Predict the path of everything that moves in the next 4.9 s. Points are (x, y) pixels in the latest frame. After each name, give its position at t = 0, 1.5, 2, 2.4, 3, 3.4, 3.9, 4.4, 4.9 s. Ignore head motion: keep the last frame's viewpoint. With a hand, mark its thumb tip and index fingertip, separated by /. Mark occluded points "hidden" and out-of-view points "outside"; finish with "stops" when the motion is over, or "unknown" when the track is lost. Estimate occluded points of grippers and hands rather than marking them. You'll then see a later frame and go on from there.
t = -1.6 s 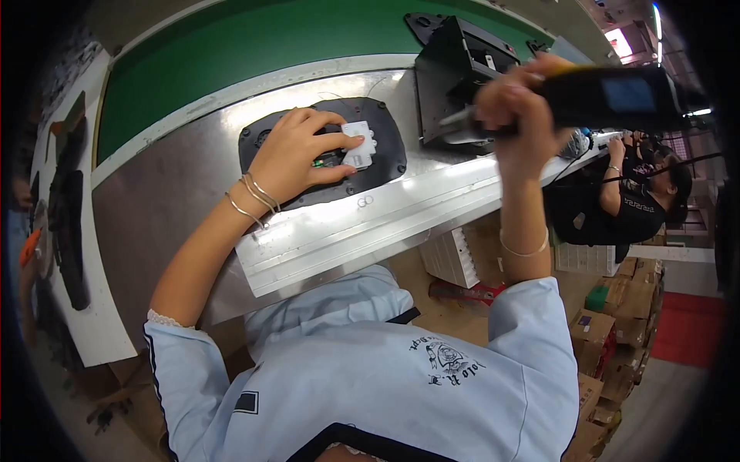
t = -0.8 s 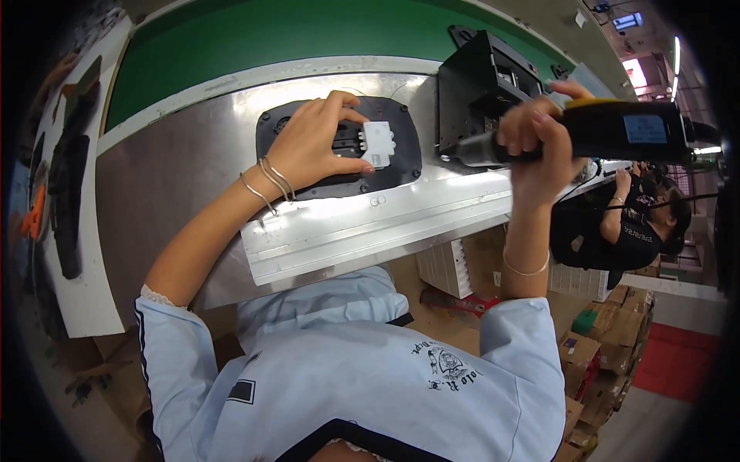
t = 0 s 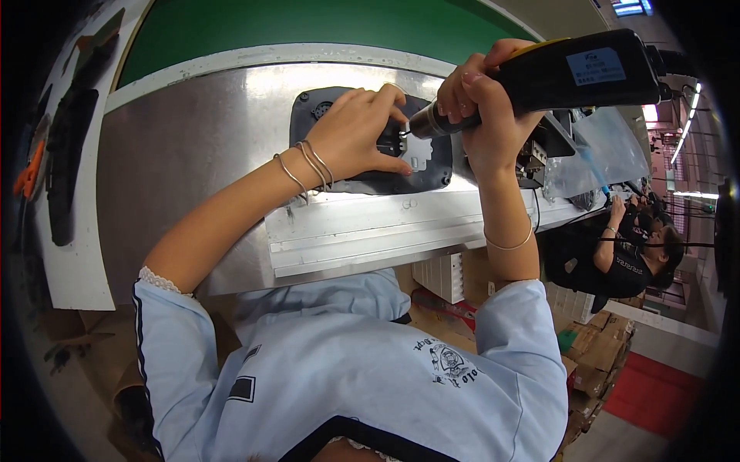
black and yellow electric screwdriver: (541, 81) (608, 169) (552, 96) (540, 90) (637, 183) (626, 180) (625, 197) (577, 110) (559, 94)
black plastic panel with white module: (370, 141) (381, 143) (374, 143) (373, 142) (408, 39) (534, 65) stops
black plastic panel with white module: hidden hidden hidden hidden (140, 152) (140, 152) (285, 123) (373, 145) (369, 144)
left hand: (409, 169)/(397, 105) (402, 168)/(394, 106) (406, 168)/(398, 110) (406, 168)/(398, 109) (430, 45)/(418, 5) (238, 76)/(235, 34) (308, 134)/(325, 95) (392, 165)/(407, 125) (395, 168)/(404, 134)
right hand: (469, 73)/(491, 62) (576, 149)/(587, 123) (482, 83)/(506, 74) (461, 84)/(485, 73) (612, 149)/(625, 129) (604, 156)/(614, 154) (601, 170)/(611, 164) (522, 92)/(537, 82) (504, 80)/(518, 69)

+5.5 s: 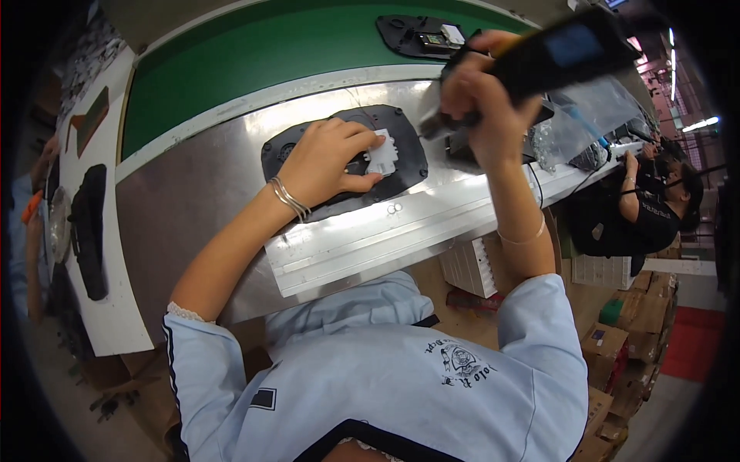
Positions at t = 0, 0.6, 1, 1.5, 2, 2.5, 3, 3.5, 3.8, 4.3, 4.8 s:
black and yellow electric screwdriver: (532, 69) (606, 119) (547, 91) (494, 65) (623, 134) (596, 119) (619, 132) (612, 115) (610, 130) (459, 47) (443, 44)
left hand: (374, 178)/(378, 143) (370, 177)/(375, 143) (373, 177)/(376, 141) (374, 178)/(377, 143) (370, 177)/(374, 143) (374, 177)/(375, 137) (375, 179)/(366, 122) stops
right hand: (467, 68)/(475, 39) (574, 102)/(584, 99) (484, 86)/(498, 69) (420, 82)/(435, 64) (585, 108)/(595, 103) (556, 110)/(564, 97) (591, 108)/(603, 96) (575, 101)/(586, 99) (580, 111)/(585, 88) (393, 63)/(411, 42) (377, 68)/(392, 48)

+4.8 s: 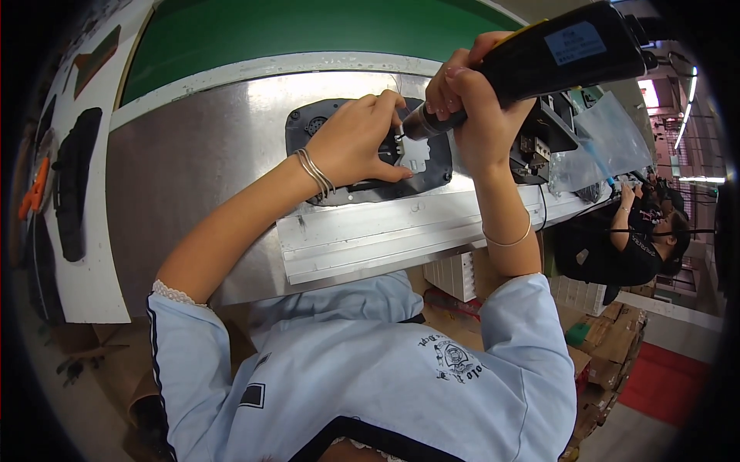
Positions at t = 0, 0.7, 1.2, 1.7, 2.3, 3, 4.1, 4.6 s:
black and yellow electric screwdriver: (523, 67) (523, 59) (509, 57) (648, 190) (617, 170) (542, 92) (643, 219) (638, 179)
black plastic panel with white module: (371, 150) (372, 150) (371, 150) (397, 154) (390, 155) (372, 154) (448, 27) (530, 45)
right hand: (451, 68)/(471, 53) (446, 68)/(466, 52) (434, 70)/(452, 52) (624, 157)/(634, 150) (588, 150)/(596, 128) (470, 90)/(492, 71) (618, 191)/(631, 172) (614, 153)/(622, 148)

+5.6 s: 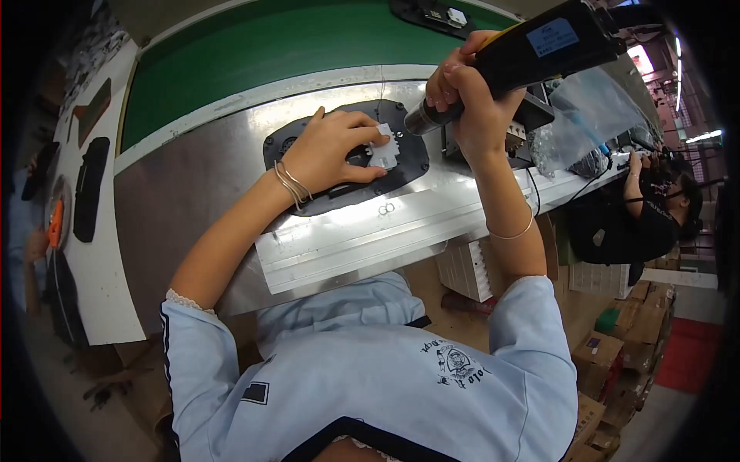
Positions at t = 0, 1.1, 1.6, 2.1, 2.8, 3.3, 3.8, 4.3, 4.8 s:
black and yellow electric screwdriver: (518, 60) (617, 125) (579, 118) (496, 60) (623, 139) (609, 120) (498, 57) (452, 43) (427, 39)
black plastic panel with white module: (346, 156) (358, 156) (350, 157) (338, 154) (352, 158) (359, 159) (330, 160) (319, 161) (323, 162)
left hand: (379, 173)/(381, 144) (374, 169)/(377, 140) (373, 169)/(378, 140) (379, 173)/(380, 144) (372, 170)/(377, 140) (375, 171)/(378, 141) (384, 172)/(367, 105) stops
right hand: (453, 65)/(469, 50) (582, 105)/(593, 101) (534, 103)/(542, 79) (435, 71)/(450, 54) (588, 114)/(598, 105) (574, 104)/(584, 101) (429, 63)/(443, 39) (386, 62)/(400, 40) (367, 64)/(376, 36)

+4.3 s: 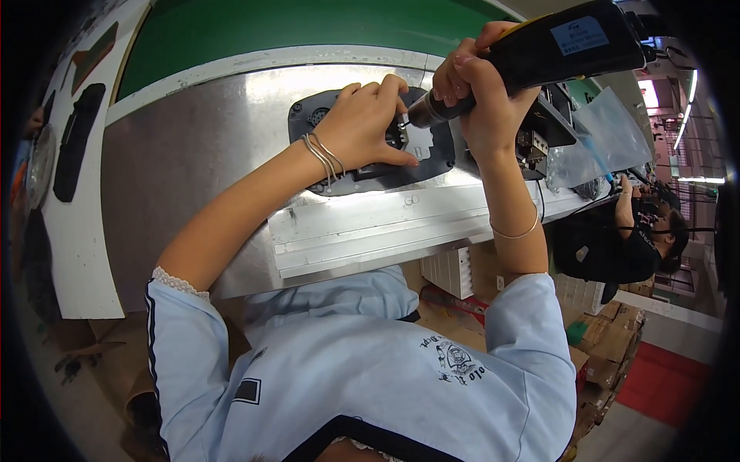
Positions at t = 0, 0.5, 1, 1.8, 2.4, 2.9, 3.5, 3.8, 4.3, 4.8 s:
black and yellow electric screwdriver: (530, 60) (504, 47) (638, 168) (552, 87) (537, 81) (593, 183) (581, 227) (572, 235) (571, 215) (574, 222)
black plastic panel with white module: (371, 141) (381, 143) (449, 156) (384, 141) (375, 141) (344, 90) outside stops
left hand: (411, 163)/(403, 90) (414, 161)/(403, 89) (405, 160)/(395, 91) (411, 162)/(402, 93) (412, 164)/(404, 96) (408, 102)/(402, 52) (324, 90)/(316, 50) (171, 132)/(157, 106) unknown
right hand: (461, 57)/(479, 40) (439, 52)/(454, 28) (614, 143)/(624, 138) (481, 76)/(502, 61) (461, 76)/(483, 63) (560, 155)/(580, 133) (554, 214)/(569, 185) (551, 216)/(570, 195) (546, 195)/(547, 182) unknown

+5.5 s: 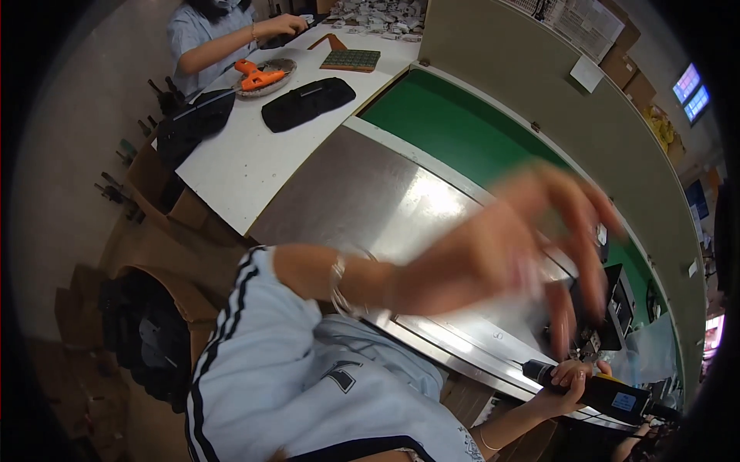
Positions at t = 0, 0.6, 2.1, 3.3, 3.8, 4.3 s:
black and yellow electric screwdriver: (592, 390) (614, 413) (627, 288) (655, 351) (637, 341) (624, 296)
black plastic panel with white module: hidden (330, 113) (502, 283) stops
left hand: (505, 206)/(543, 166) (325, 130)/(333, 127) (511, 309)/(524, 293) stops
right hand: (581, 369)/(600, 357) (612, 390)/(629, 379) (601, 271)/(612, 265) (644, 334)/(652, 331) (618, 322)/(630, 310) (593, 280)/(605, 277)

